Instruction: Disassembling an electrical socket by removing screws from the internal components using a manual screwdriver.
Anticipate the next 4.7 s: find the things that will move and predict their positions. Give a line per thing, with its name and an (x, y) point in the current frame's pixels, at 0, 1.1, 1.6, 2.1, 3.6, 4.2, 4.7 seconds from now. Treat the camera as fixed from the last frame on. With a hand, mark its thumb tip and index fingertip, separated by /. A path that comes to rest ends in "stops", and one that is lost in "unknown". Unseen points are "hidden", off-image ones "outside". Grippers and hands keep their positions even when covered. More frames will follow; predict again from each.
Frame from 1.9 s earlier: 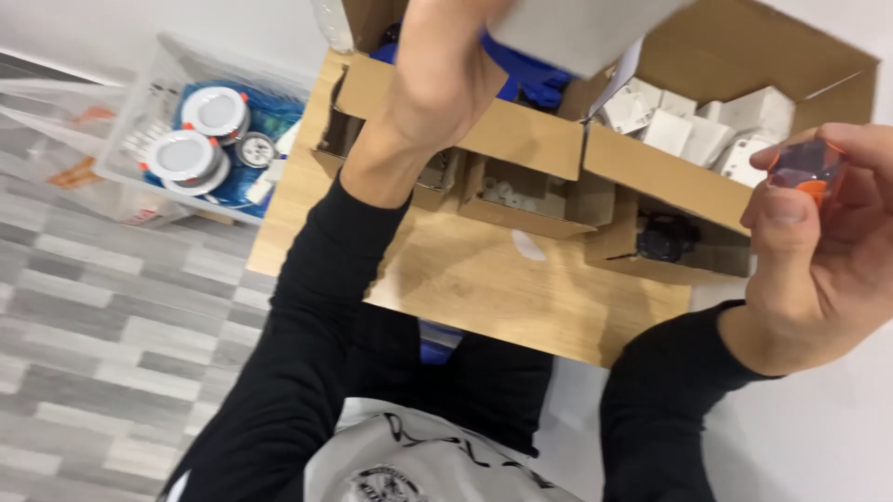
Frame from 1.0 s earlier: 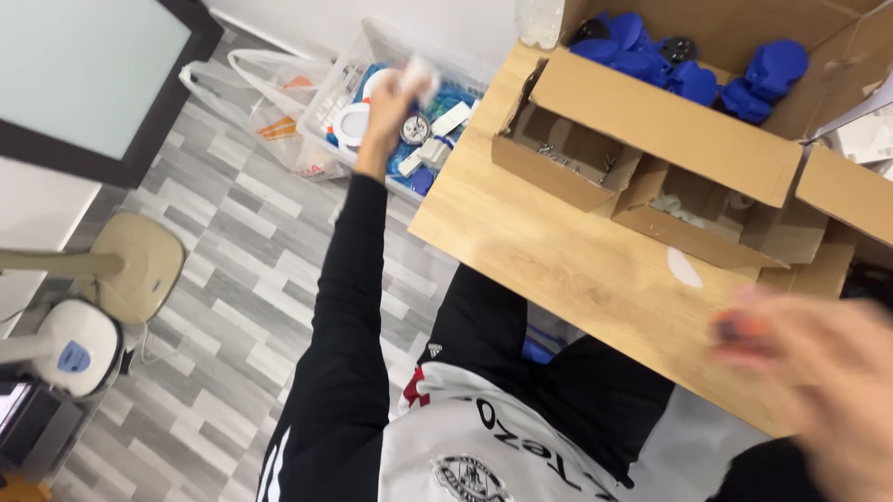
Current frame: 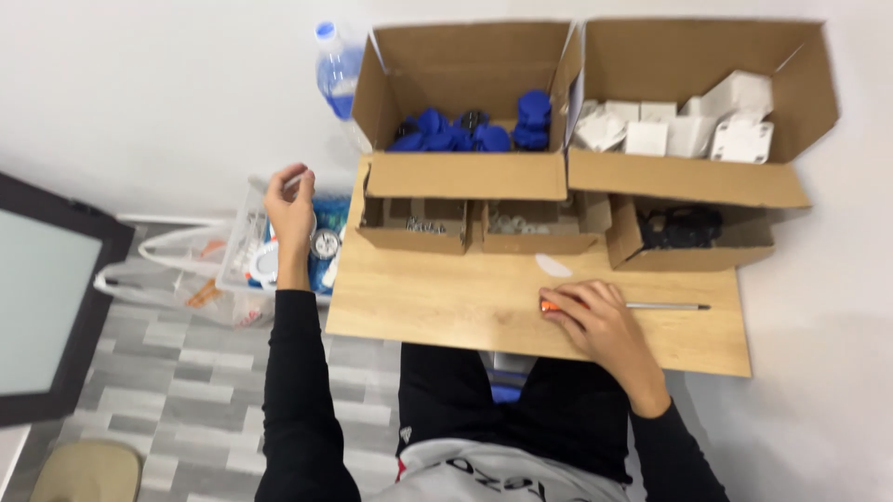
blue socket with black insert: (534, 107) (541, 113) hidden hidden (544, 345) (536, 340) (534, 327)
black rubber gasket: hidden hidden hidden hidden hidden (711, 236) (594, 327)
left hand: (309, 173)/(301, 168) (527, 127)/(552, 97) unknown
right hand: (547, 314)/(543, 294) (552, 313)/(558, 293) (552, 306)/(557, 287) (565, 298)/(570, 283) (684, 235)/(658, 220) (711, 236)/(704, 229) (609, 328)/(624, 326)

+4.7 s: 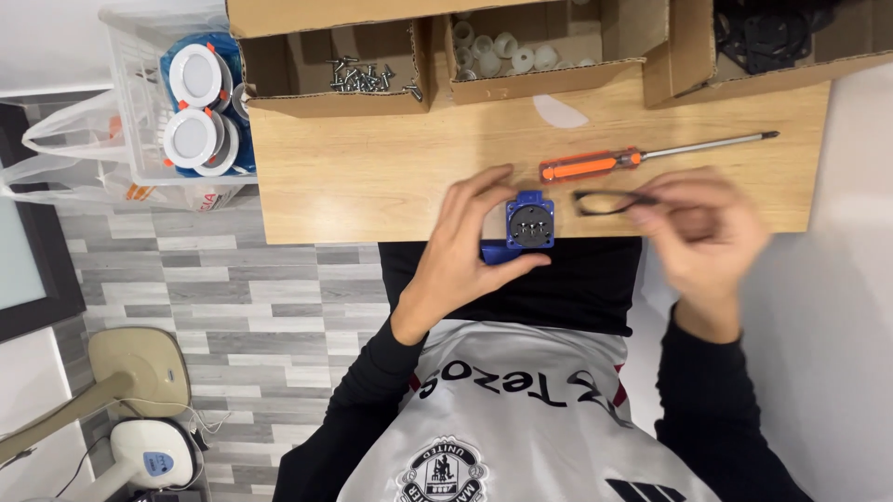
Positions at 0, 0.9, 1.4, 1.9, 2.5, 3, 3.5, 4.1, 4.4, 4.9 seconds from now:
black rubber gasket: (611, 202) (529, 273) (559, 242) (535, 227) (535, 216) stops
left hand: (546, 261)/(515, 193) (526, 252)/(538, 257) (530, 241)/(523, 187) (518, 232)/(530, 235) (519, 228)/(527, 229) (515, 227)/(524, 228) (520, 228)/(527, 225) (518, 236)/(527, 239) (538, 252)/(526, 235) (550, 235)/(527, 182)
right hand: (633, 202)/(656, 197) (540, 274)/(545, 277) (579, 239)/(587, 246) (553, 235)/(554, 243) (554, 224)/(554, 228) (552, 223)/(553, 225) (550, 218)/(550, 217) (556, 223)/(551, 224) (556, 230)/(553, 228) (560, 203)/(558, 193)

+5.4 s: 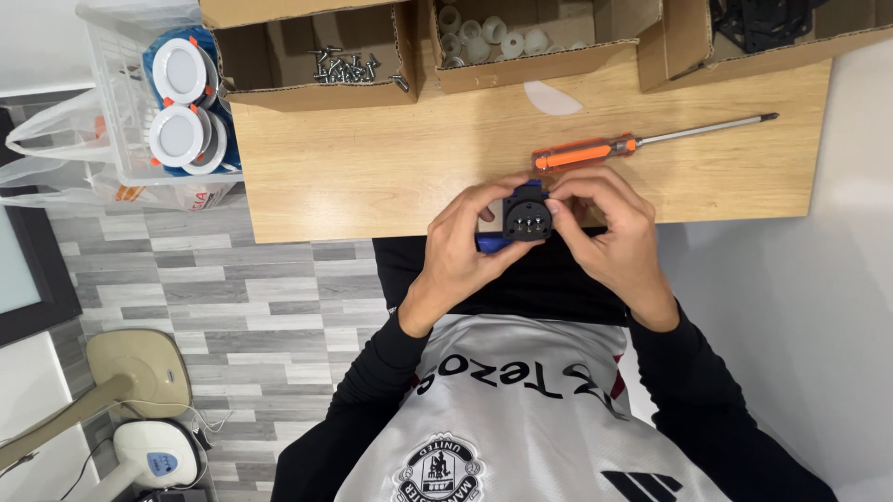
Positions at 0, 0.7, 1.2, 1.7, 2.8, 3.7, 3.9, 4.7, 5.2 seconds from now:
blue socket with black insert: (526, 216) (518, 218) (503, 222) (489, 224) (527, 227) (543, 236) (543, 250) (524, 239) (477, 186)
black rubber gasket: (526, 219) (520, 220) (504, 224) (492, 226) hidden hidden hidden hidden hidden
white socket housing: hidden hidden hidden outside (553, 221) (538, 217) (539, 220) (521, 207) (471, 154)
left hand: (546, 231)/(516, 187) (536, 242)/(508, 182) (532, 252)/(499, 184) (515, 250)/(488, 176) (545, 261)/(535, 196) (555, 283)/(536, 179) (548, 278)/(538, 176) (529, 264)/(516, 178) (482, 199)/(462, 132)
right hand: (552, 195)/(552, 194) (660, 101)/(660, 94) unknown

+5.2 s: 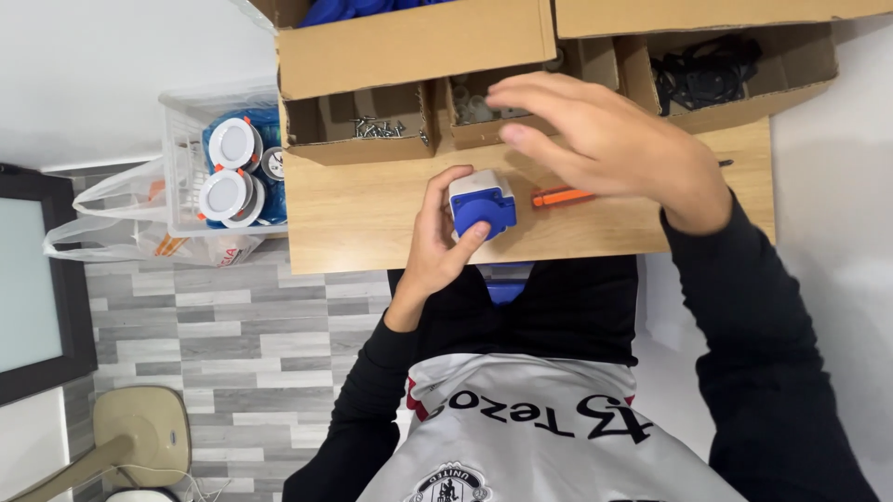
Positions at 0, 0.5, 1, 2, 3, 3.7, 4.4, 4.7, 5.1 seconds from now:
blue socket with black insert: (483, 213) (493, 218) (490, 219) (485, 230) (492, 236) (501, 247) (518, 233) stops
white socket housing: (477, 188) (486, 192) (483, 192) (482, 221) (488, 225) (494, 234) (510, 234) stops
left hand: (487, 223)/(470, 172) (498, 233)/(473, 176) (498, 233)/(474, 176) (517, 260)/(488, 183) (519, 272)/(498, 199) (533, 277)/(505, 215) (540, 277)/(514, 217) (540, 276)/(511, 209) (539, 277)/(508, 210)
right hand: (507, 136)/(490, 101) (456, 91)/(499, 109) (474, 105)/(474, 93) (536, 224)/(535, 203) (527, 236)/(530, 221) (539, 218)/(534, 226) (575, 212)/(576, 178) stops

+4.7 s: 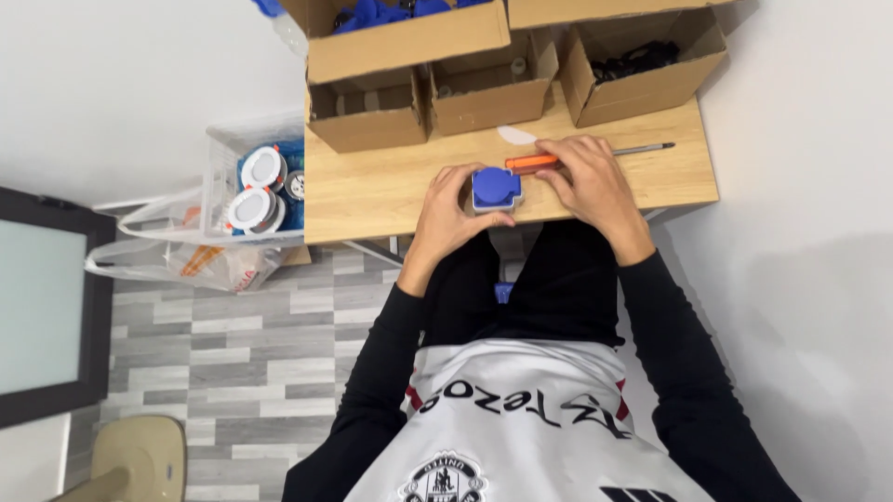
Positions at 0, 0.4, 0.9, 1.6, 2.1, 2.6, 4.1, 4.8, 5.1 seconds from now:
orange-handled screwdriver: (580, 156) (578, 155) (637, 142) (477, 85) (431, 87) (506, 84) (616, 165) (641, 165) (651, 168)
blue socket with black insert: (495, 185) (494, 185) (495, 189) (494, 169) (493, 168) (498, 168) stops
small metal screw: hidden hidden hidden hidden hidden (382, 72) (452, 157) (478, 176) (512, 205)
left hand: (513, 225)/(486, 168) (511, 222)/(483, 167) (507, 219)/(481, 163) (492, 176)/(472, 125) (483, 169)/(473, 133) (462, 169)/(451, 136) (448, 160)/(446, 152) (478, 173)/(480, 162) (500, 192)/(504, 152)
right hand: (541, 174)/(538, 144) (540, 170)/(537, 145) (621, 139)/(663, 106) (488, 73)/(494, 38) (434, 87)/(445, 59) (518, 66)/(553, 42) (677, 132)/(701, 112) (703, 119)/(702, 118) (719, 105)/(688, 107)

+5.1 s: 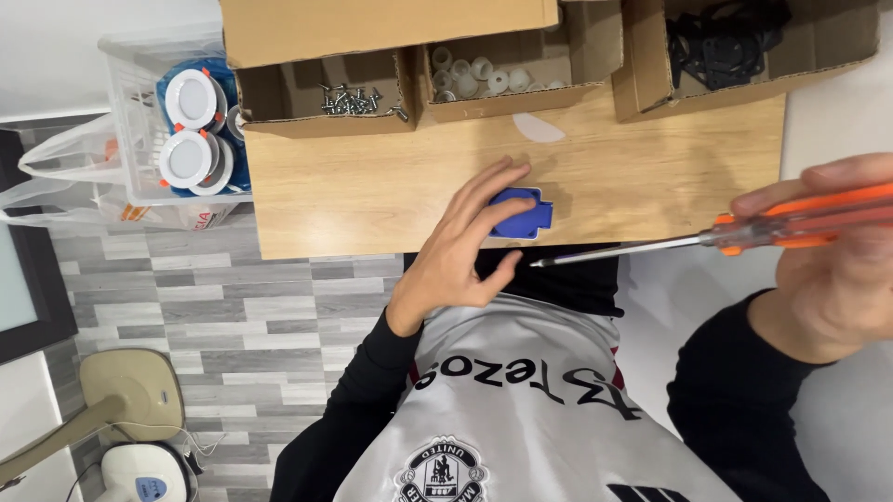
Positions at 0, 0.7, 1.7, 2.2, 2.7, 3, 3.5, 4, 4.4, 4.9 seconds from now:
orange-handled screwdriver: (726, 236) (712, 198) (664, 210) (666, 212) (665, 210) (673, 212) (677, 220) (675, 212) (673, 228) (671, 215)
blue socket with black insert: (519, 213) (538, 215) stops
white socket housing: (513, 209) (527, 223) stops
small metal screw: (536, 264) (571, 209) (575, 198) (578, 198) (579, 201) (580, 198) (576, 204) (582, 199) (577, 199) (576, 204)
left hand: (521, 249)/(533, 203) (554, 249)/(547, 200) (561, 253)/(547, 196) stops
right hand: (880, 225)/(809, 173) (795, 213)/(755, 146) (684, 241)/(654, 187) (705, 250)/(684, 136) (690, 260)/(681, 189) (614, 258)/(740, 137) (724, 203)/(661, 229) (624, 237)/(747, 179) (731, 253)/(644, 233) (662, 232)/(732, 219)

